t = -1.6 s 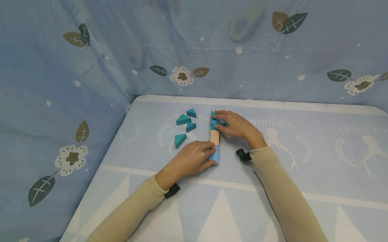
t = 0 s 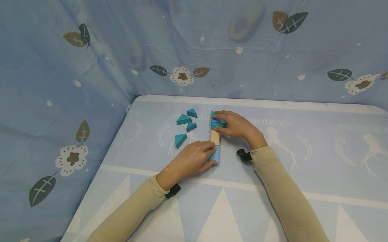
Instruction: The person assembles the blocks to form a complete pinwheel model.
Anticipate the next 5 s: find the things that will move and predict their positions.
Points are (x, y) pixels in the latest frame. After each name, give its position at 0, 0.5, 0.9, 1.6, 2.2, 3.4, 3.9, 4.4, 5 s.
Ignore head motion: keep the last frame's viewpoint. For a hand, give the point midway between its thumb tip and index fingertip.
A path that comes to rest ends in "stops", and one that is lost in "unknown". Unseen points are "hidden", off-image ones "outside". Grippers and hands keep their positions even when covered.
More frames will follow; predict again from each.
small dark teal triangular block: (192, 113) (192, 113) (192, 113) (192, 113) (194, 113) (196, 113) (198, 114) (200, 116) (203, 117)
left hand: (214, 156) (214, 156) (215, 154) (190, 118) (193, 116) (196, 117) (197, 118) (199, 119) (203, 121)

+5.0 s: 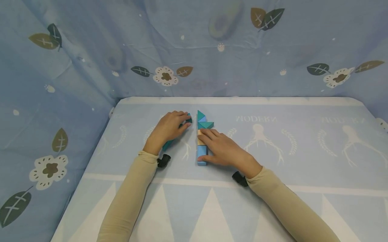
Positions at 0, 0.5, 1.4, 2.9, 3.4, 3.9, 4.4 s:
left hand: (189, 121) (191, 122) (194, 124) (194, 124) (195, 124) (182, 116) (164, 118)

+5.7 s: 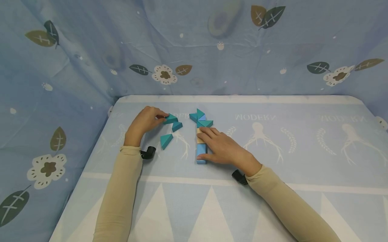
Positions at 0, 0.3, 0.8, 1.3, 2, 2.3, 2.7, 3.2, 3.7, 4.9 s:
large teal triangular block: (171, 119) (172, 118) (176, 117) (178, 117) (180, 119) (180, 119) (182, 119) (183, 119) (185, 119) (190, 120)
left hand: (165, 118) (167, 118) (169, 117) (171, 118) (174, 119) (175, 119) (178, 119) (180, 120) (182, 121) (186, 123)

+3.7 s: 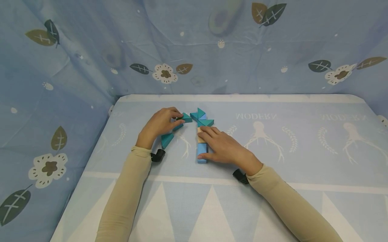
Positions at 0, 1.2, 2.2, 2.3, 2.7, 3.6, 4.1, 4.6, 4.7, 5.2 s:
left hand: (183, 119) (187, 121) (188, 121) (188, 121) (188, 121) (170, 119) (173, 125) stops

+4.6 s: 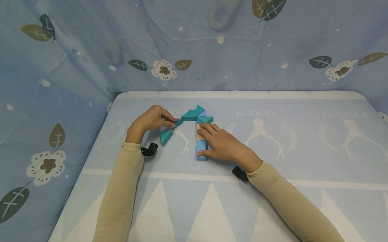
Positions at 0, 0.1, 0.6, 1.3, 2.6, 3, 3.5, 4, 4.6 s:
small dark teal triangular block: (178, 123) (178, 123) (178, 123) (179, 125) (186, 124) (188, 123) (189, 123) (191, 122) (192, 121)
left hand: (173, 124) (173, 124) (173, 124) (174, 125) (182, 126) (184, 125) (185, 125) (187, 124) (189, 123)

